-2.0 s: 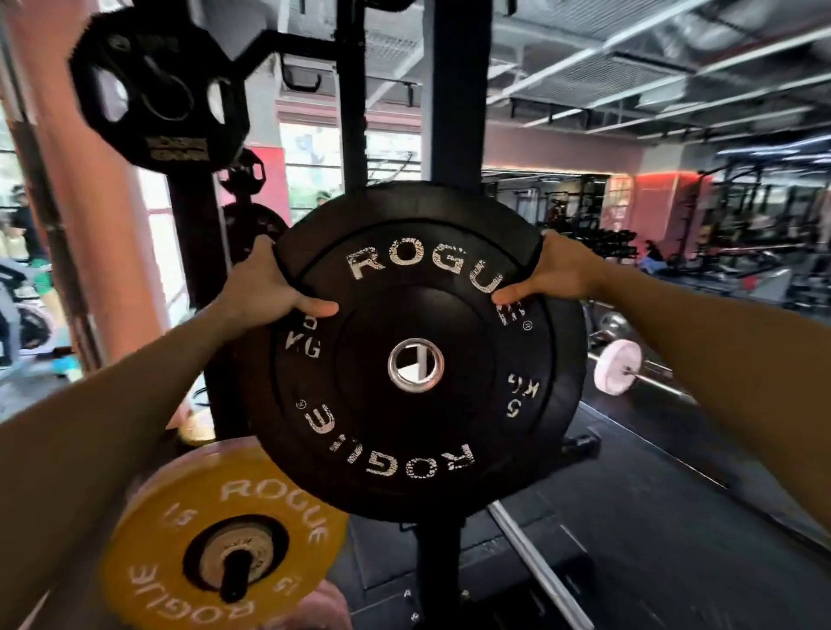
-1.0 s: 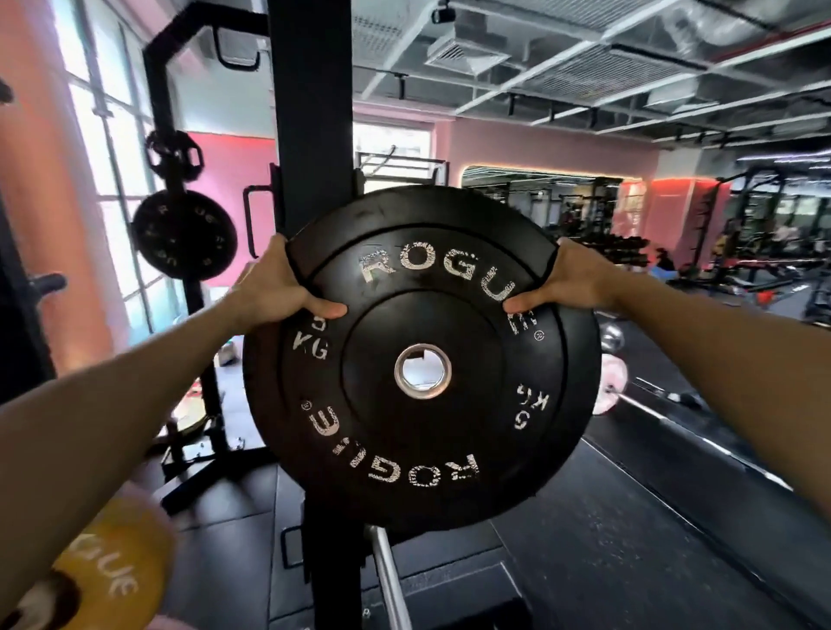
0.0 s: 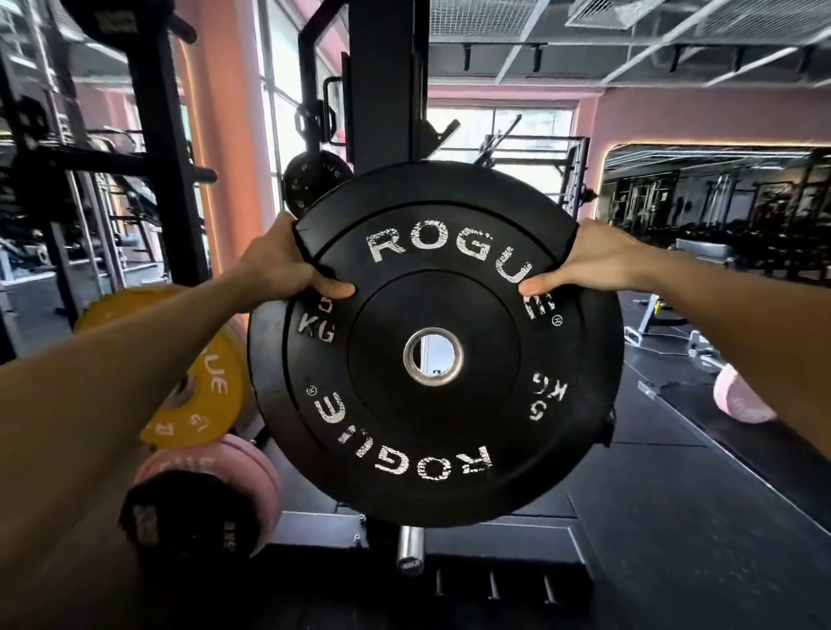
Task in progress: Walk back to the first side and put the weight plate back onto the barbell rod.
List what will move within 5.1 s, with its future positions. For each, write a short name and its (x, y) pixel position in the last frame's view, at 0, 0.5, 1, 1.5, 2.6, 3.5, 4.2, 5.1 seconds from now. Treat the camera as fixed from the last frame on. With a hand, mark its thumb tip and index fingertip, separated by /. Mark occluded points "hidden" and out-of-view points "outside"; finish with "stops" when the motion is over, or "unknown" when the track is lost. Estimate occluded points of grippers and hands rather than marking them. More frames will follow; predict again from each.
black Rogue 5 kg weight plate: (432, 356) (428, 490) (413, 579) (408, 568) (416, 563) (413, 541) (418, 464) (421, 425)
left hand: (350, 292)/(312, 235) (356, 467)/(325, 410) (342, 556)/(309, 500) (343, 547)/(311, 494) (354, 548)/(322, 494) (356, 525)/(325, 481) (375, 447)/(349, 415) (385, 406)/(364, 382)
right hand: (518, 293)/(529, 267) (502, 476)/(514, 428) (483, 568)/(499, 533) (462, 554)/(493, 511) (467, 541)/(493, 490) (464, 530)/(501, 482) (456, 447)/(482, 417) (456, 409)/(481, 382)

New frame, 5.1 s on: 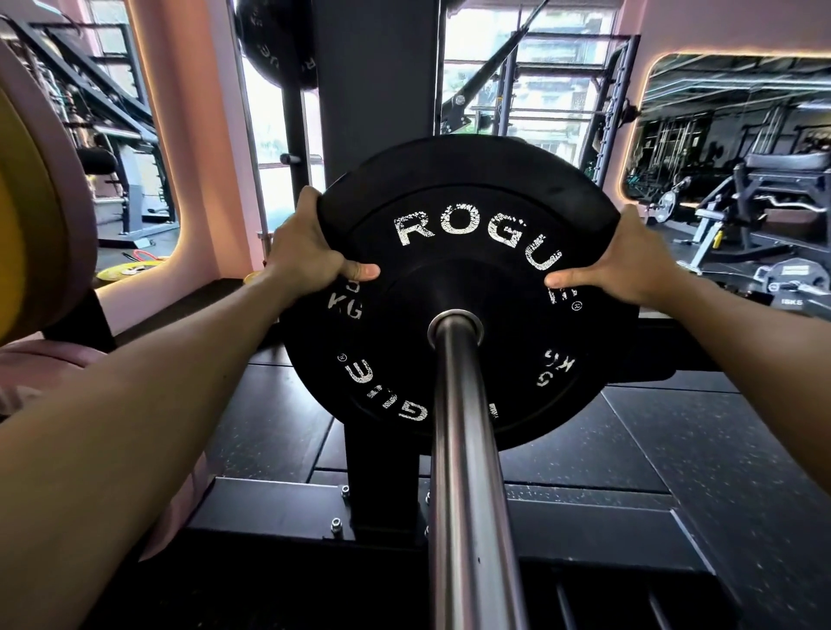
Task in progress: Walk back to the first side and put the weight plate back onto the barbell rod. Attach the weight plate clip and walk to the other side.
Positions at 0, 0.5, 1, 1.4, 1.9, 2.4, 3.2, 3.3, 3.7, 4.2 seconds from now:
black Rogue 5 kg weight plate: (456, 326) (455, 319) (454, 317) (457, 308) stops
black barbell clip: hidden hidden hidden (728, 278) (729, 288) (730, 302) outside hidden hidden hidden
left hand: (378, 269)/(330, 215) (379, 264)/(332, 214) (391, 226)/(332, 191) (594, 64)/(548, 65) (722, 280)/(703, 270) (708, 332)/(691, 309) (688, 382)/(571, 274) (774, 402)/(588, 376) unknown
right hand: (547, 278)/(601, 223) (539, 272)/(588, 218) (557, 226)/(616, 180) (724, 159)/(760, 153) (757, 302)/(762, 301) (756, 321)/(752, 322) outside/(764, 339) outside/(794, 410) unknown

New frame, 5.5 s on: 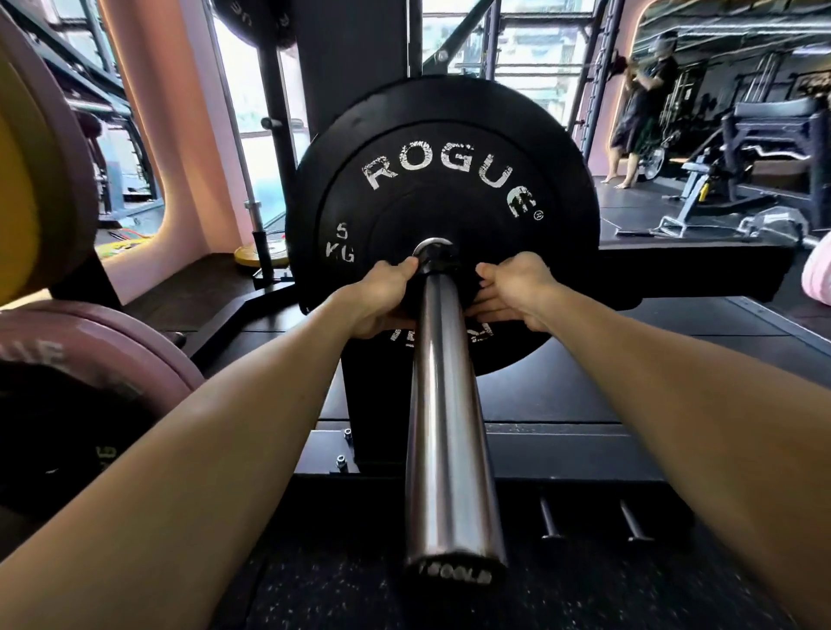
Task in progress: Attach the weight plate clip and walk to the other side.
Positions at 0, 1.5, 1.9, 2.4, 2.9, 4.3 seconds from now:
black barbell clip: (439, 269) (432, 253) (440, 246) (443, 253) (445, 250) (524, 77)
left hand: (415, 256)/(411, 275) (414, 246)/(433, 262) (432, 195)/(455, 258) (435, 227)/(446, 256) (434, 224)/(419, 238) unknown
right hand: (481, 270)/(479, 290) (420, 212)/(434, 227) (476, 245)/(478, 266) (462, 249)/(465, 275) (468, 244)/(468, 264) unknown

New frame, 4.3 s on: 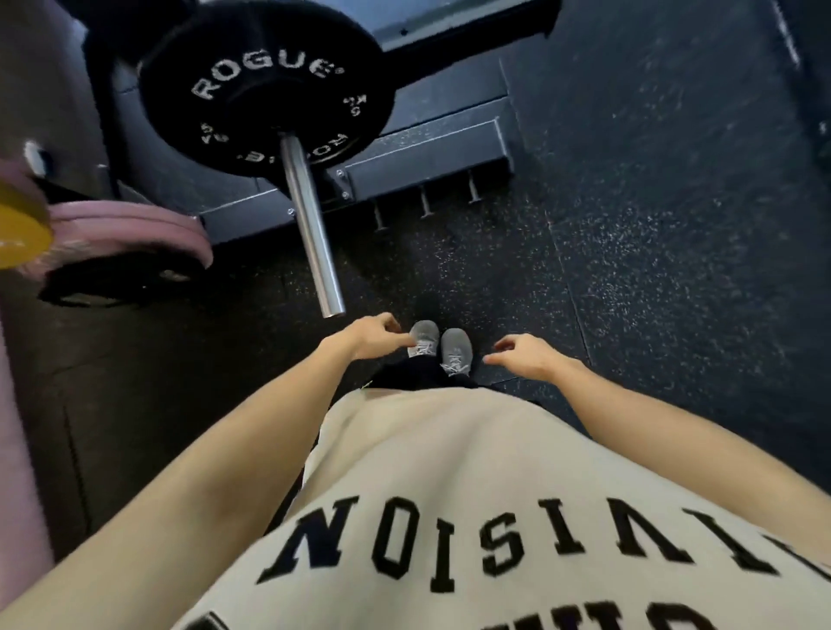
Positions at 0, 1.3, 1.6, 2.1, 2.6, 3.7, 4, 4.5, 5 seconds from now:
left hand: (418, 339)/(399, 331) (725, 49)/(667, 73) outside outside outside outside outside outside outside
right hand: (479, 356)/(493, 350) (813, 77)/(799, 99) outside outside outside outside outside outside outside

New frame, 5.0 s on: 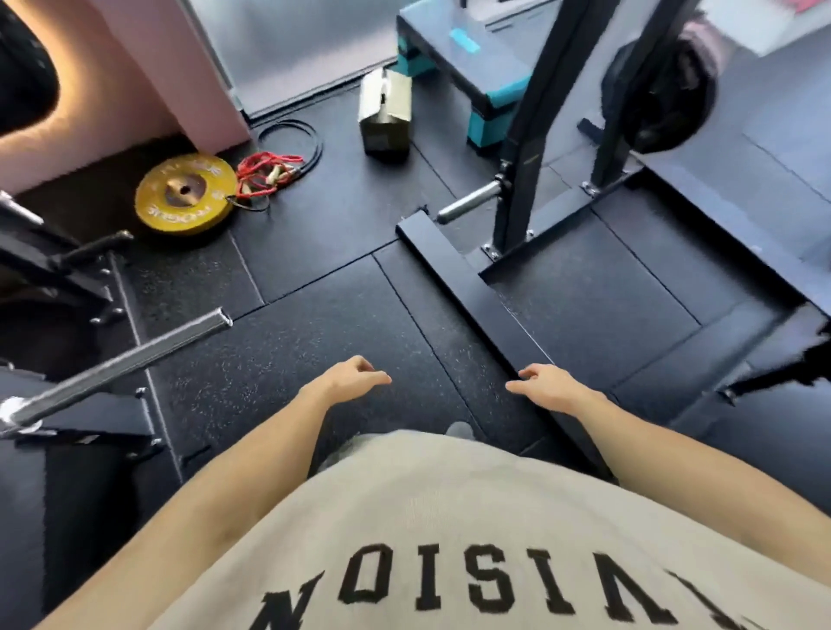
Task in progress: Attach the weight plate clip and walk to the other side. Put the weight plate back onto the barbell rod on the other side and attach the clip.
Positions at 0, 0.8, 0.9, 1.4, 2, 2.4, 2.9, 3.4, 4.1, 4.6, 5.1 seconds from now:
left hand: (390, 375)/(372, 373) (277, 188)/(267, 203) (266, 172)/(258, 187) (234, 101)/(228, 120) (167, 47)/(161, 63) (109, 44)/(100, 70) outside outside outside unknown
right hand: (500, 377)/(514, 372) (358, 171)/(373, 172) (345, 156)/(360, 159) (304, 91)/(319, 98) (236, 32)/(255, 39) (168, 21)/(177, 25) outside outside outside outside outside

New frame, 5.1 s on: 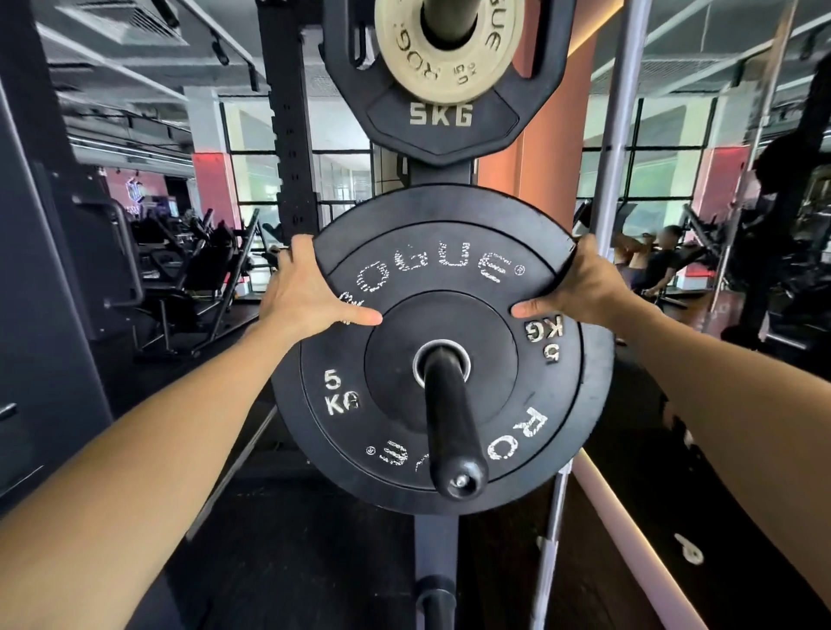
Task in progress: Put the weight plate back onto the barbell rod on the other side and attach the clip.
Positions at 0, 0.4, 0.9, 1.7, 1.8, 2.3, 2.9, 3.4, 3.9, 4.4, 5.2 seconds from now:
black Rogue 5 kg weight plate with worn lettering: (441, 362) (445, 370) (456, 448) outside outside hidden hidden outside outside outside outside
left hand: (382, 323)/(316, 254) (381, 329)/(313, 251) (360, 395)/(263, 254) unknown
right hand: (514, 315)/(564, 257) (529, 325)/(585, 265) (598, 405)/(689, 307) unknown

